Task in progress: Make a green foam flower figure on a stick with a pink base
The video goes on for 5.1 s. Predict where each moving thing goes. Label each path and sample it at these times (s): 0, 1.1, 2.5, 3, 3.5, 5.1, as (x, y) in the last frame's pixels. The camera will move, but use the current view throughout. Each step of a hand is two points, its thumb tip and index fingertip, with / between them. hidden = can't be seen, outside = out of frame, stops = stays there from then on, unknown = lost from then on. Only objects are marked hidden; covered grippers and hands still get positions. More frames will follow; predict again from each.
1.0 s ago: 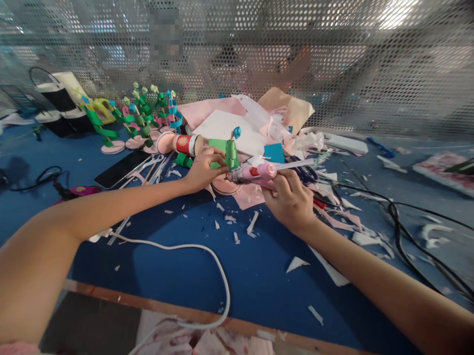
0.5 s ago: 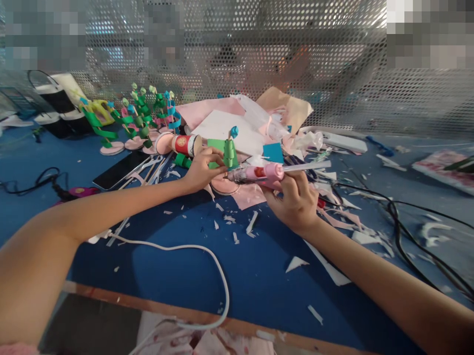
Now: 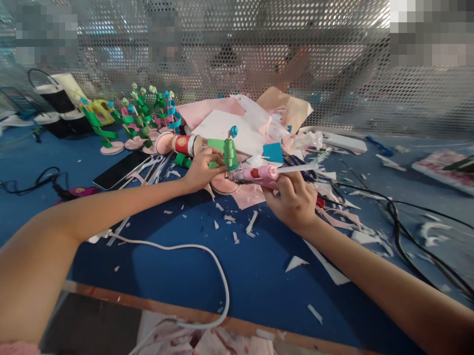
pink hot glue gun: (262, 174) (264, 169) (370, 144) (371, 167) stops
right hand: (269, 180)/(270, 183) (265, 178)/(271, 181) (337, 151)/(358, 153) (333, 160)/(372, 154) unknown

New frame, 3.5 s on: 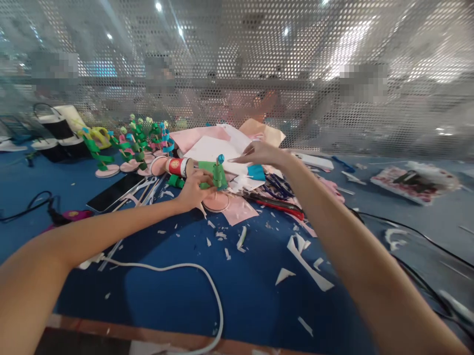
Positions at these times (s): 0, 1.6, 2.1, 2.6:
crumpled white sheet offcut: (238, 137) (238, 137) (308, 99) (239, 129)
large white foam sheet: (213, 151) (213, 151) (213, 151) (222, 151)

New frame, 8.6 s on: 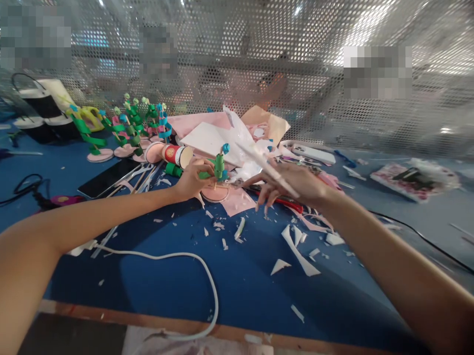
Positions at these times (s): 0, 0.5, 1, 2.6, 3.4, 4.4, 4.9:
small flat white foam piece: (270, 170) (249, 174) (260, 162) hidden (275, 173) (271, 173) (270, 169)
right hand: (262, 167)/(260, 179) (241, 175)/(245, 188) (260, 161)/(264, 177) unknown

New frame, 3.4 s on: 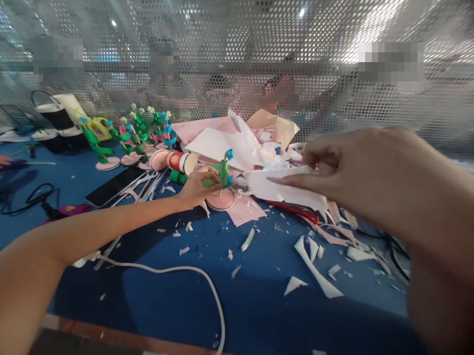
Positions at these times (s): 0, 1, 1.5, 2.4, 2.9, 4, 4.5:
small flat white foam piece: (284, 187) (279, 187) (278, 182) (273, 184) (276, 196) (265, 237) (266, 214)
right hand: (270, 189)/(301, 192) (268, 180)/(291, 182) (270, 173)/(292, 174) (267, 177)/(291, 181) (262, 188)/(314, 200) (267, 188)/(328, 202) (275, 178)/(319, 192)

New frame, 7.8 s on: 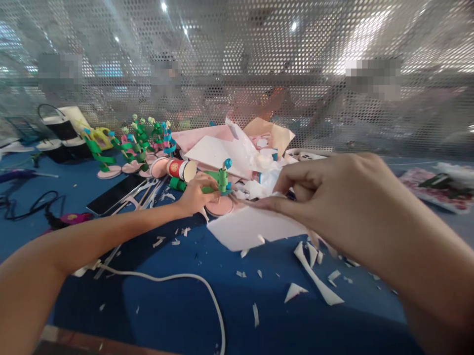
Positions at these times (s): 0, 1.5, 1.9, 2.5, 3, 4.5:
small flat white foam piece: (253, 228) (269, 200) (262, 209) (254, 242) hidden (260, 213)
right hand: (260, 192)/(287, 201) (261, 193)/(288, 198) (258, 202)/(288, 205) (258, 190)/(287, 198) unknown

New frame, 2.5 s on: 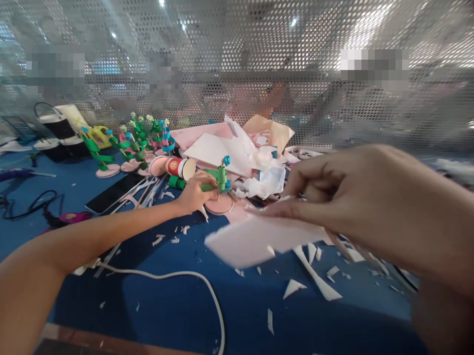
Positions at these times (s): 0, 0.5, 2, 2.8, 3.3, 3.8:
small flat white foam piece: (259, 239) hidden (265, 209) (279, 191) (254, 232) (266, 204)

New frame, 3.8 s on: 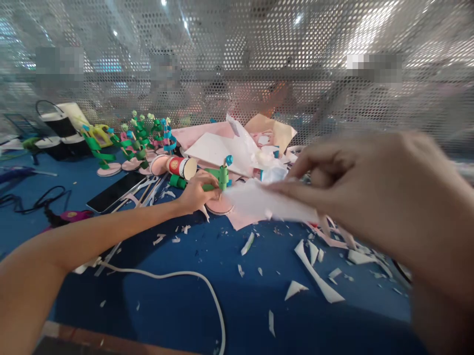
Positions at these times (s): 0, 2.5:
small flat white foam piece: (267, 203) (294, 223)
right hand: (259, 187)/(289, 197) (268, 191)/(322, 211)

